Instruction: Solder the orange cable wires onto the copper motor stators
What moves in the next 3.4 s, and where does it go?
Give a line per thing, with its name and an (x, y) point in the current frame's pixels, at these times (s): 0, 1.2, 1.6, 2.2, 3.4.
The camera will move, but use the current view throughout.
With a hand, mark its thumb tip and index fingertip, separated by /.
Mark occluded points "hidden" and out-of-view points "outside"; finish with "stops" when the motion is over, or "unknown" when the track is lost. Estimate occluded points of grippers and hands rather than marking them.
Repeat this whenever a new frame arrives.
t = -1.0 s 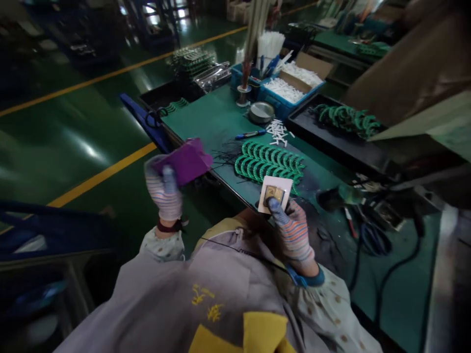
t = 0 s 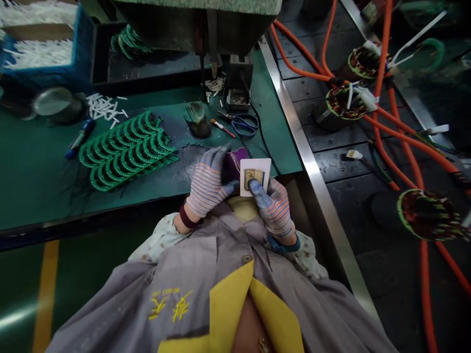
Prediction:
white card with gold picture: (255, 176) (249, 184) (233, 206) (240, 194) (246, 180)
purple card holder: (235, 162) (231, 168) hidden hidden (225, 168)
left hand: (239, 179)/(228, 147) (230, 180)/(220, 156) unknown
right hand: (250, 179)/(244, 178) (247, 190)/(241, 183) (250, 201)/(230, 194) (248, 198)/(234, 185) (243, 187)/(240, 178)

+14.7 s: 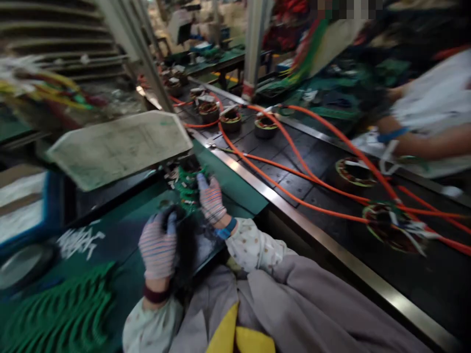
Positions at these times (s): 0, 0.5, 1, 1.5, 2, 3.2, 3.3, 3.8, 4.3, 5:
double-row panel of green curved circuit boards: (59, 314) (59, 314) (59, 314) (59, 314) (59, 314) (63, 334) (61, 333) (58, 330) (78, 329) outside
strip of green curved boards with black wires: (189, 188) (196, 196) (166, 238) (152, 185) (162, 197) stops
strip of green curved boards with black wires: hidden hidden hidden hidden hidden hidden hidden hidden (174, 231) (177, 213)
left hand: (172, 215)/(175, 210) (190, 217)/(191, 209) (165, 238)/(175, 231) (155, 193)/(161, 187) (147, 208)/(146, 193) (89, 340)/(76, 328) (78, 333)/(77, 316) (69, 326)/(82, 310) outside/(72, 348) (86, 312)/(71, 308)
right hand: (199, 173)/(197, 176) (206, 182)/(202, 192) (182, 237)/(178, 228) (195, 220)/(192, 222) (198, 225)/(194, 223) (200, 231)/(200, 226) (199, 231)/(201, 227) (171, 238)/(173, 228) (169, 223)/(173, 215) (170, 202)/(177, 203)

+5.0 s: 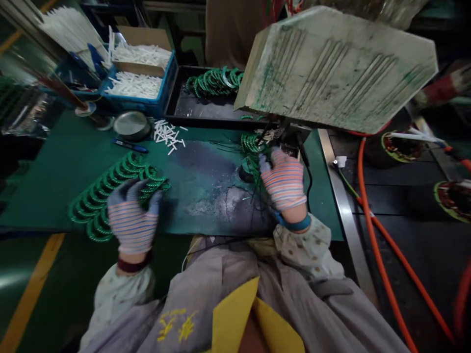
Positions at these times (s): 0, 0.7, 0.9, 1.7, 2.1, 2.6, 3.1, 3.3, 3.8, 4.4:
strip of green curved boards with black wires: (255, 171) (264, 181) (258, 165) (272, 174) (259, 172) (277, 169) (301, 165) (288, 169) (237, 168) hidden
left hand: (158, 190)/(150, 179) (246, 158)/(244, 152) (245, 155)/(247, 153) (252, 181)/(254, 182) (241, 156)/(247, 152) (244, 150)/(246, 145) (268, 170)/(270, 158) (287, 202)/(290, 174) (240, 162)/(244, 156) (227, 142)/(238, 138)
right hand: (260, 157)/(261, 161) (270, 173)/(272, 176) (262, 166)/(262, 168) (280, 161)/(280, 166) (262, 156)/(265, 163) unknown

